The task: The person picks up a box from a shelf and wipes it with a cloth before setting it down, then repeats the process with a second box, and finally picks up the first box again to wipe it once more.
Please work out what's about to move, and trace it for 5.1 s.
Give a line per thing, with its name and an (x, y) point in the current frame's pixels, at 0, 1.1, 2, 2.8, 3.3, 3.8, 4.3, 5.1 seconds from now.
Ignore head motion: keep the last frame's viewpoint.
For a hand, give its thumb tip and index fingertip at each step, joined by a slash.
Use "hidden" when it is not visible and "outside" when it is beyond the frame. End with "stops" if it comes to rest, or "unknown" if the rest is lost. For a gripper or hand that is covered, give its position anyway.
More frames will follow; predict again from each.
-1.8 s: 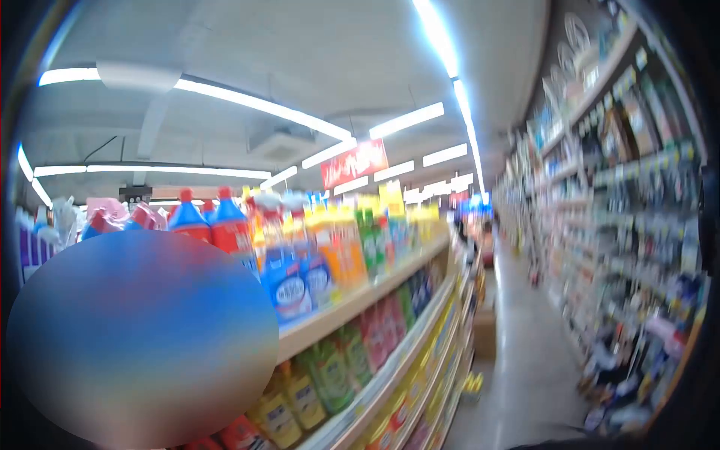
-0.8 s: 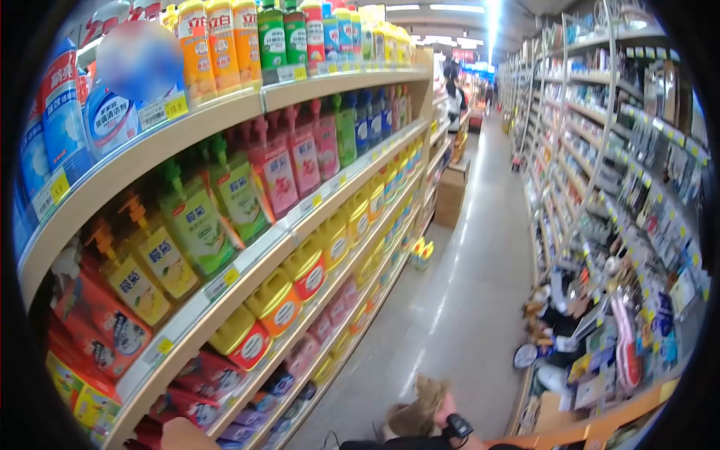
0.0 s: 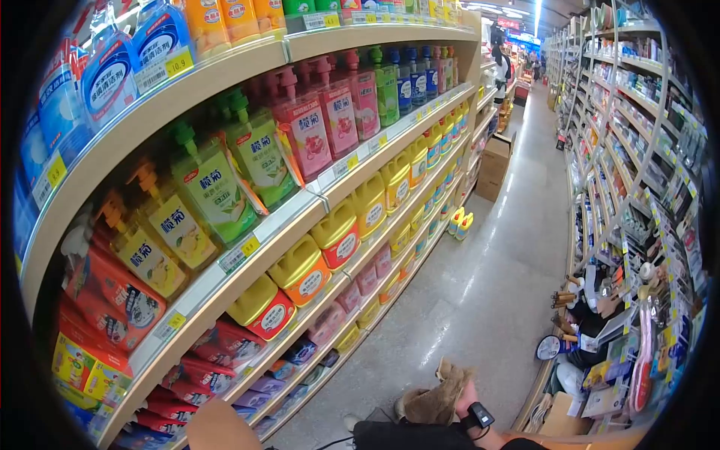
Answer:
brown cloth: (436, 396) hidden hidden outside outside outside hidden hidden

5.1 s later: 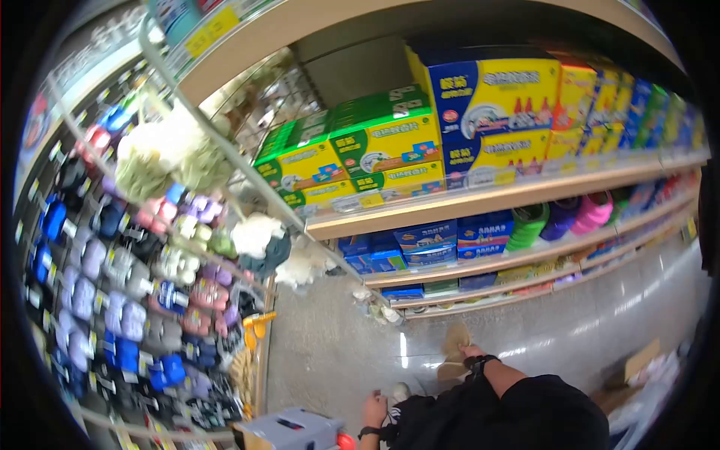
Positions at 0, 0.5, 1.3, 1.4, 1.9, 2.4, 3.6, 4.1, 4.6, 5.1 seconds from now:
brown cloth: (454, 349) (463, 422) (452, 377) (449, 358) (419, 332) (423, 323) (439, 335) stops
blue mosquito-repellent heater box: hidden hidden (405, 292) (405, 292) (405, 292) (405, 292) (412, 291) (414, 294) (427, 331) (427, 342)
left hand: (386, 397)/(381, 392) (380, 311)/(377, 289) (385, 288)/(379, 277) (385, 287)/(379, 279) (378, 286)/(379, 280) (380, 286)/(381, 283) (411, 298)/(412, 287) (409, 298)/(412, 288) (425, 338)/(427, 325) (433, 348)/(432, 331)
right hand: (458, 346)/(462, 351) (470, 420)/(466, 421) (451, 378)/(452, 378) (450, 361)/(452, 360) (424, 340)/(423, 338) (426, 334)/(426, 327) (440, 337)/(440, 332) (441, 336)/(439, 331) (444, 334)/(436, 330) (445, 337)/(433, 336)

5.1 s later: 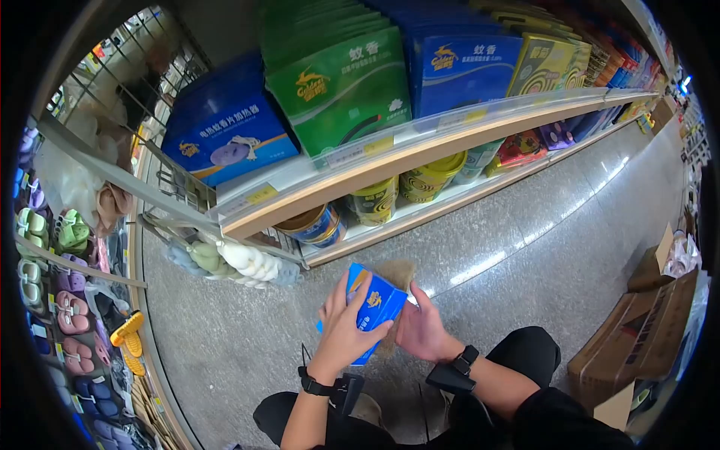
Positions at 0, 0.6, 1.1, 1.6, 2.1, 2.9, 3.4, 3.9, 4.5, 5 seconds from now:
brown cloth: (396, 281) (393, 275) (390, 254) (401, 250) (380, 248) (384, 267) (366, 326) (400, 266) (383, 307) (415, 261)
blue mosquito-repellent heater box: (366, 313) (364, 320) (366, 304) (366, 310) (374, 310) (372, 315) (334, 305) (401, 333) (360, 330) (380, 311)
left hand: (389, 325)/(369, 280) (374, 316)/(344, 278) (338, 295)/(338, 285) (344, 303)/(361, 293) (384, 306)/(345, 272) (364, 300)/(355, 287) (323, 290)/(331, 287) (390, 324)/(374, 303) (349, 315)/(353, 297) (374, 321)/(370, 305)
right hand: (412, 284)/(376, 290) (390, 293)/(363, 293) (388, 292)/(377, 284) (389, 286)/(397, 265) (388, 296)/(379, 280) (377, 295)/(376, 282) (369, 350)/(360, 347) (406, 291)/(393, 296) (383, 336)/(372, 323) (417, 286)/(397, 285)

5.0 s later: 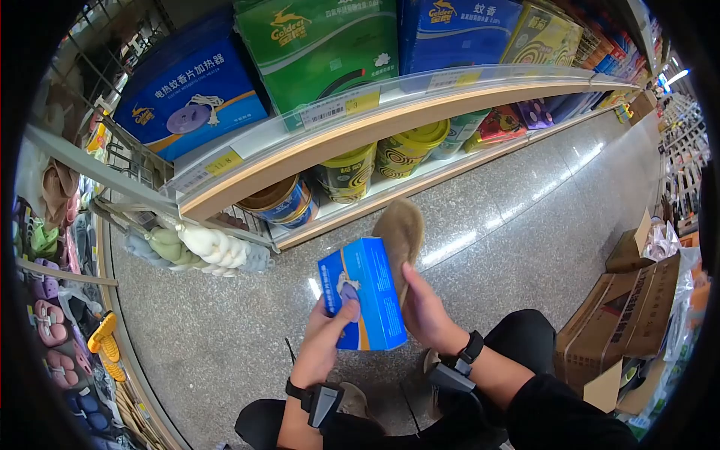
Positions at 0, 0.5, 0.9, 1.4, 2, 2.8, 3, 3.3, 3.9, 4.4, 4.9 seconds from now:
brown cloth: (399, 238) (362, 280) (347, 296) (378, 252) (374, 250) (366, 261) (361, 267) (387, 244) (359, 269) (379, 292) (440, 242)
blue mosquito-repellent heater box: (362, 296) (313, 294) (312, 294) (359, 304) (346, 278) (331, 288) (326, 289) (355, 305) (363, 338) (326, 270) (353, 278)
left hand: (358, 308)/(350, 290) (293, 290)/(286, 285) (290, 295)/(310, 283) (348, 309)/(351, 292) (350, 296)/(322, 270) (317, 281)/(306, 278) (313, 282)/(302, 278) (351, 297)/(329, 280) (367, 335)/(353, 293) (329, 283)/(294, 268) (344, 287)/(317, 264)
right hand: (403, 266)/(379, 266) (365, 304)/(362, 313) (350, 327)/(346, 329) (377, 284)/(367, 291) (373, 279)/(364, 280) (372, 286)/(365, 290) (367, 291)/(358, 290) (389, 265)/(378, 260) (372, 286)/(358, 282) (386, 276)/(359, 277) (456, 238)/(431, 228)

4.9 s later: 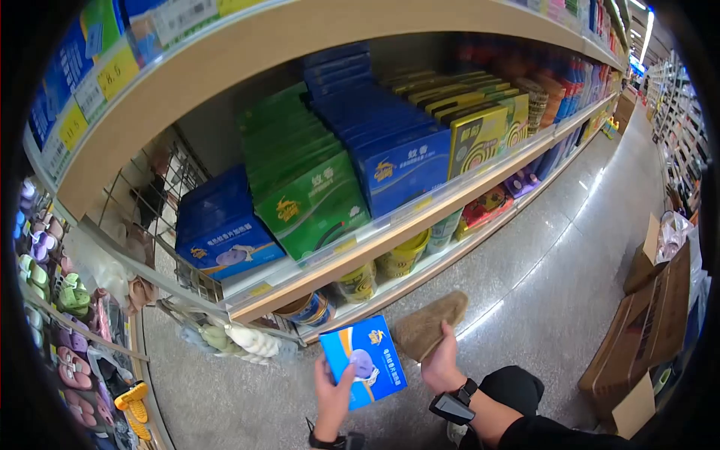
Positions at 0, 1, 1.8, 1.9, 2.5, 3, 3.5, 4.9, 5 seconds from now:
brown cloth: (428, 326) (398, 340) (396, 316) (403, 319) (368, 385) (389, 335) (355, 385) (381, 342) (383, 344)
blue mosquito-repellent heater box: (363, 361) (346, 110) (346, 110) (346, 110) (346, 110) (346, 110) (346, 110) hidden hidden
blue mosquito-repellent heater box: (231, 245) (236, 236) (360, 372) (376, 371) (335, 374) (380, 387) (332, 374) (379, 373) (370, 382)
left hand: (351, 366)/(331, 351) (236, 254)/(219, 202) (376, 397)/(374, 371) (399, 400)/(389, 369) (340, 370)/(295, 351) (376, 383)/(344, 357) (323, 366)/(301, 356) (365, 370)/(350, 352) (416, 397)/(408, 376)
right hand: (439, 322)/(420, 317) (418, 327)/(396, 323) (402, 337)/(374, 337) (408, 338)/(379, 341) (374, 387)/(352, 389) (395, 348)/(380, 353) (358, 385)/(347, 390) (379, 360)/(377, 360) (381, 363)/(380, 362)

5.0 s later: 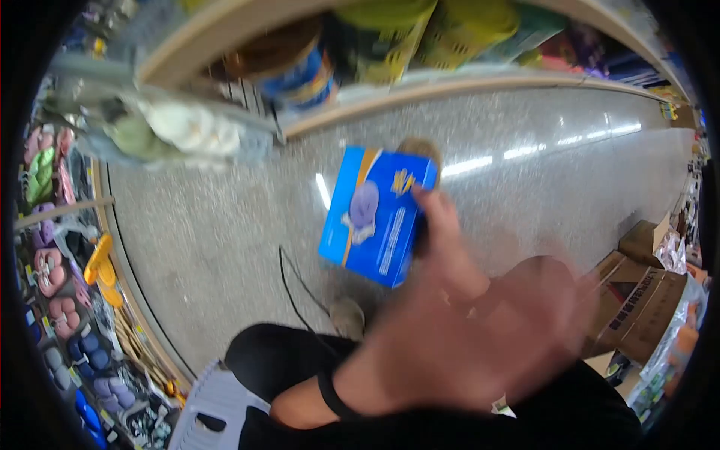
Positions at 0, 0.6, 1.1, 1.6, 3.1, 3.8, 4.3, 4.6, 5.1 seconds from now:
brown cloth: (420, 155) (417, 168) (408, 149) (423, 179) hidden hidden hidden hidden hidden
blue mosquito-repellent heater box: (377, 214) (380, 222) (369, 207) (393, 239) hidden hidden hidden hidden hidden
gray plastic stool: (214, 413) (214, 413) (214, 413) (214, 413) (214, 413) (214, 413) (214, 413) (214, 413) (222, 448)
left hand: (510, 299)/(525, 255) (562, 383)/(607, 362) (344, 218)/(320, 196) (324, 220)/(296, 190) unknown
right hand: (414, 188)/(404, 185) (407, 192)/(392, 195) (397, 189)/(396, 174) (422, 213)/(430, 183) unknown

